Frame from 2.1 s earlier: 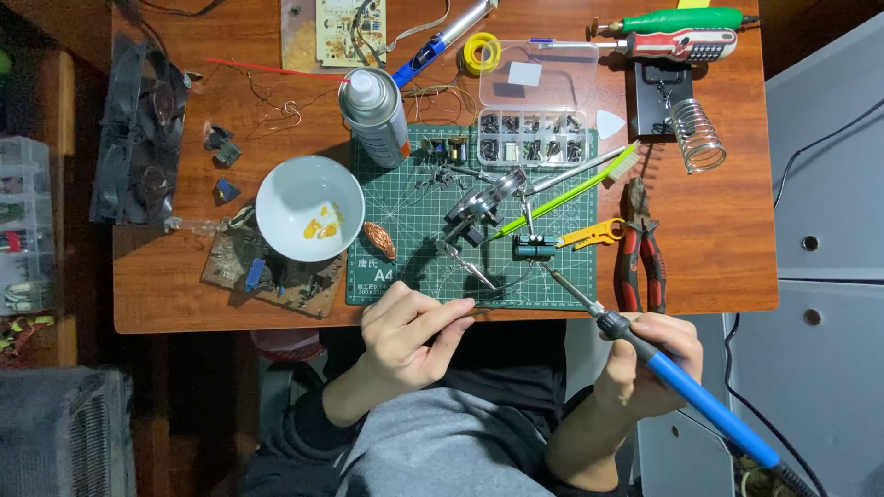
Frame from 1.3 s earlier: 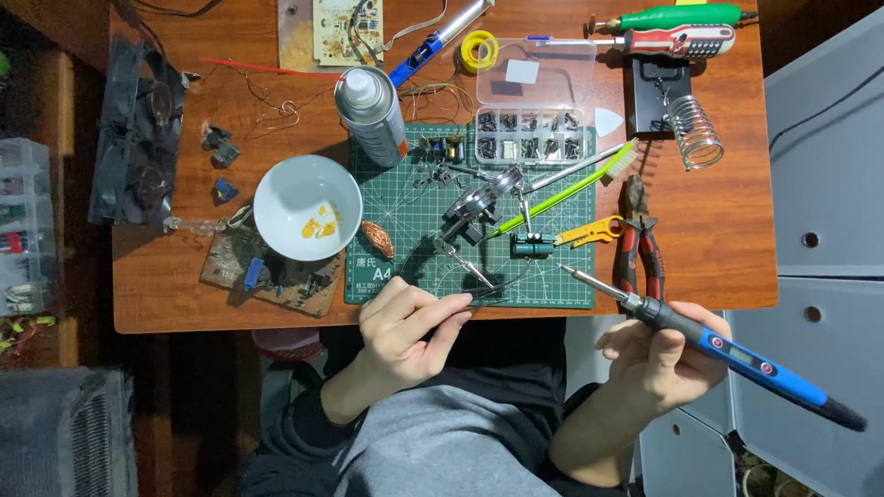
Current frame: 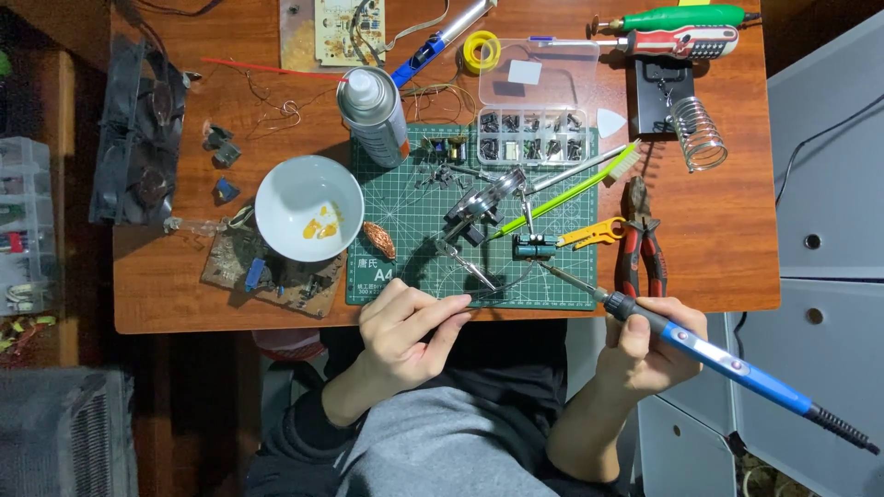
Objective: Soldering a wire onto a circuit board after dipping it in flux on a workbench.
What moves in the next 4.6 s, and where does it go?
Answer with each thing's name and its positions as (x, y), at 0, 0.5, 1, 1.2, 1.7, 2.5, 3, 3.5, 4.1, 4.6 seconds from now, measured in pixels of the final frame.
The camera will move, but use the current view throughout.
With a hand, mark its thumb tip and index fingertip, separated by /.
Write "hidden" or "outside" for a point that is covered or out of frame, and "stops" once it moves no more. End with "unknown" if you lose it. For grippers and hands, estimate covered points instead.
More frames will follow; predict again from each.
blue soldering iron: (691, 344) (691, 344) (690, 345) (690, 346) (691, 348) (659, 349) (811, 272) (636, 331) (608, 351) (630, 354)
black tweezers: (474, 301) (474, 301) (473, 302) (473, 301) (473, 301) (432, 294) (417, 299) (387, 293) (372, 294) (417, 284)
left hand: (463, 309)/(470, 296) (463, 309)/(470, 299) (460, 309)/(467, 298) (461, 308)/(468, 297) (460, 309)/(467, 299) (432, 301)/(429, 288) (412, 305)/(407, 295) (388, 298)/(383, 288) (369, 298)/(367, 292) (417, 278)/(416, 276)
right hand: (650, 312)/(657, 303) (646, 311)/(653, 303) (645, 314)/(655, 304) (646, 314)/(651, 304) (642, 314)/(649, 305) (614, 338)/(623, 320) (834, 281)/(797, 278) (590, 315)/(596, 310) (550, 319)/(566, 310) (585, 324)/(594, 323)

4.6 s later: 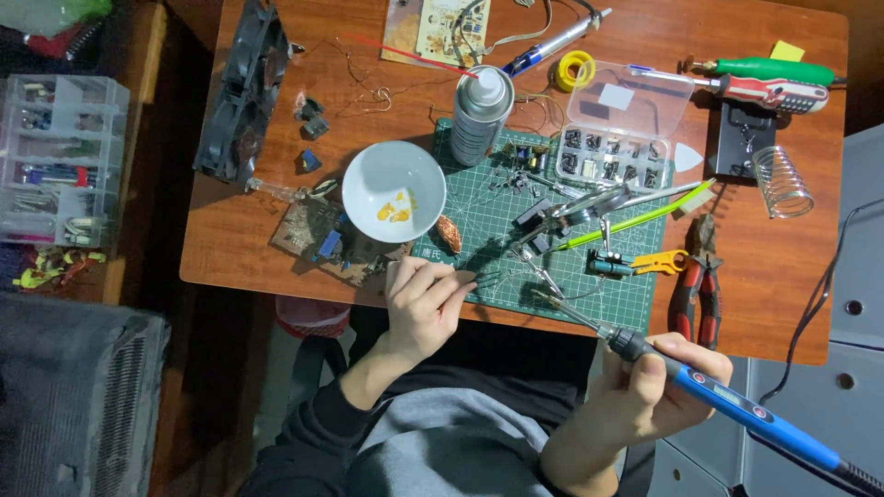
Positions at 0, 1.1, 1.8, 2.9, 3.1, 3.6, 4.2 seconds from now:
blue soldering iron: (698, 382) (706, 386) (709, 387) (710, 383) (710, 383) (713, 385) (722, 373)
black tweezers: (472, 282) (471, 276) (468, 279) (468, 278) (468, 278) (469, 277) (488, 290)
right hand: (654, 346)/(659, 347) (663, 356)/(665, 353) (657, 351)/(662, 350) (661, 347)/(664, 346) (660, 347)/(663, 348) (662, 348)/(666, 349) (688, 345)/(682, 348)

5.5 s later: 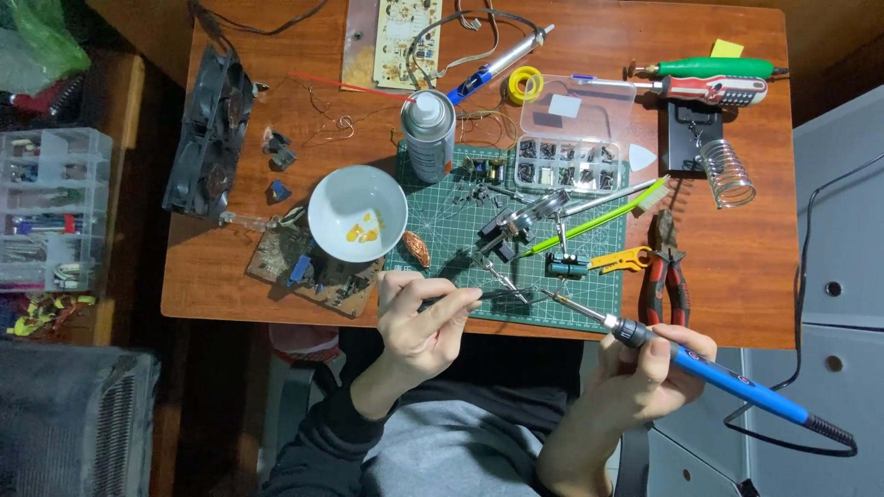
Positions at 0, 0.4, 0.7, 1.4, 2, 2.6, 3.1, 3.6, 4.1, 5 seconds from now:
black tweezers: (485, 294) (487, 294) (447, 311) (465, 321) (463, 318) (454, 308) (490, 293) (488, 291) (488, 287) (480, 286)
left hand: (474, 293)/(476, 289) (475, 294)/(479, 289) (440, 315)/(440, 306) (463, 316)/(462, 314) (459, 313)/(459, 312) (443, 305)/(446, 302) (481, 292)/(482, 288) (478, 288)/(481, 285) (477, 286)/(480, 282) (471, 289)/(473, 283)

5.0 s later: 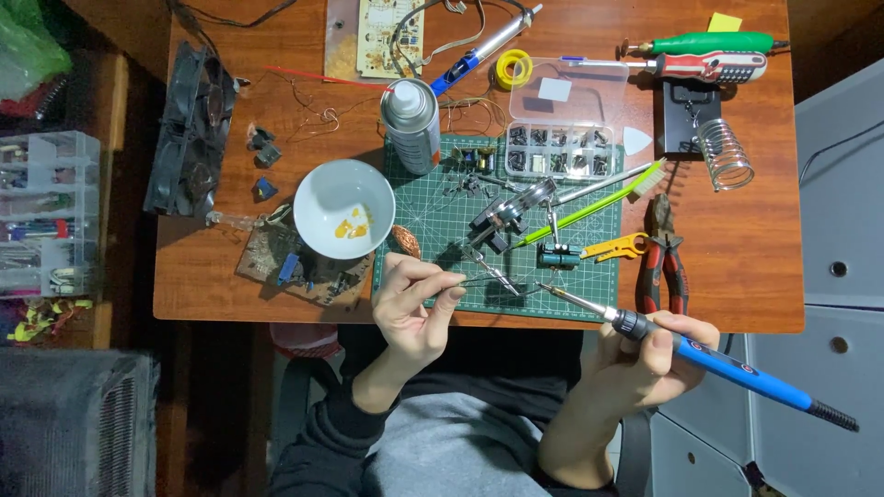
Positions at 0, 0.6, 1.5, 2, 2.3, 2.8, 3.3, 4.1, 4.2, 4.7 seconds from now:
blue soldering iron: (693, 351) (697, 351) (700, 351) (739, 360) (745, 361) (731, 365) (720, 354) (707, 330) (709, 325) (716, 316)
black tweezers: (468, 280) (472, 279) (472, 281) (448, 303) (452, 304) (459, 284) (459, 285) (465, 280) stops
left hand: (459, 283)/(461, 277) (464, 282)/(466, 274) (463, 286)/(465, 278) (437, 306)/(439, 300) (443, 305)/(442, 299) (447, 284)/(454, 278) (450, 285)/(455, 279) (457, 281)/(460, 274) stops
right hand: (661, 327)/(657, 328) (664, 328)/(662, 329) (671, 325)/(664, 328) (712, 335)/(705, 338) (719, 329)/(715, 336) (688, 323)/(697, 330) (672, 306)/(687, 324) (662, 282)/(667, 313) (664, 278)/(665, 308) (670, 271)/(676, 306)

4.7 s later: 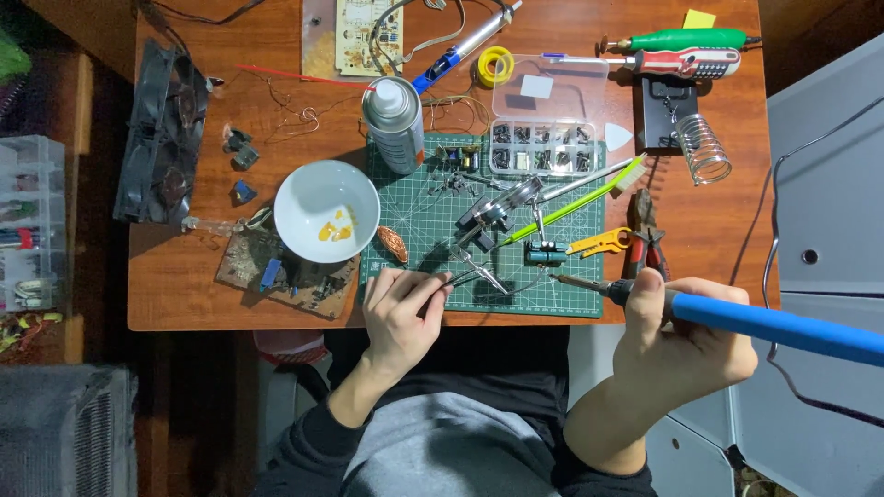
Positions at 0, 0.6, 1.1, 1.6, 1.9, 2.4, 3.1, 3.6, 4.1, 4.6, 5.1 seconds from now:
blue soldering iron: (700, 309) (705, 319) (694, 323) (690, 325) (691, 324) (689, 323) (712, 336) (710, 355) (644, 337) (640, 320) (632, 325)
black tweezers: (454, 279) (453, 279) (452, 279) (452, 279) (453, 280) (451, 281) (407, 297) (357, 247) (327, 234) (334, 229) (334, 230)
left hand: (446, 281)/(446, 276) (446, 280)/(447, 275) (446, 281)/(445, 275) (446, 281)/(447, 276) (446, 280)/(445, 276) (444, 282)/(443, 278) (397, 304)/(400, 295) (343, 258)/(344, 252) (313, 237)/(316, 234) (324, 230)/(324, 233) (324, 230)/(322, 233)
right hand: (655, 266)/(662, 300) (657, 276)/(664, 298) (645, 280)/(655, 298) (637, 280)/(645, 299) (640, 278)/(647, 299) (640, 275)/(644, 299) (683, 302)/(687, 312) (694, 312)/(702, 330) (619, 296)/(635, 308) (620, 280)/(624, 294) (607, 295)/(621, 299)

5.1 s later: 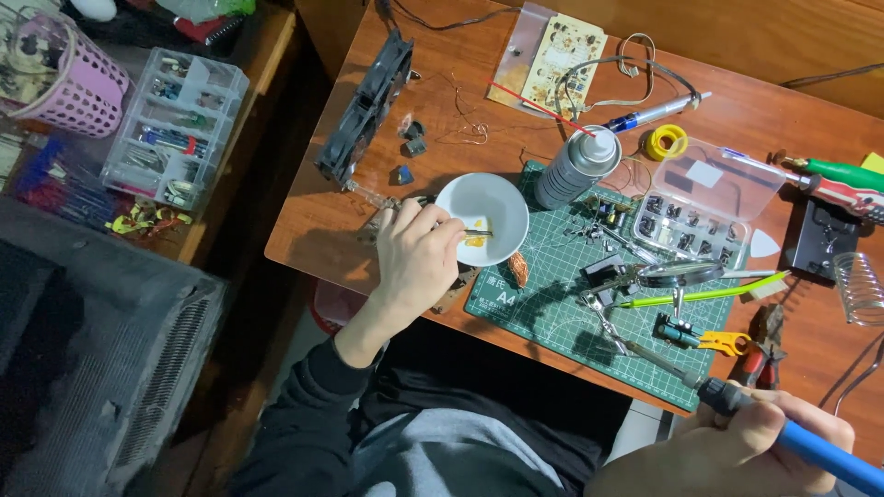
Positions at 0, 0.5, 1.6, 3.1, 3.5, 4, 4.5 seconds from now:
blue soldering iron: (787, 432) (790, 431) (768, 427) (774, 430) stops
right hand: (777, 394)/(770, 401) (784, 392)/(770, 397) (756, 396)/(749, 396) (756, 400)/(760, 399) stops

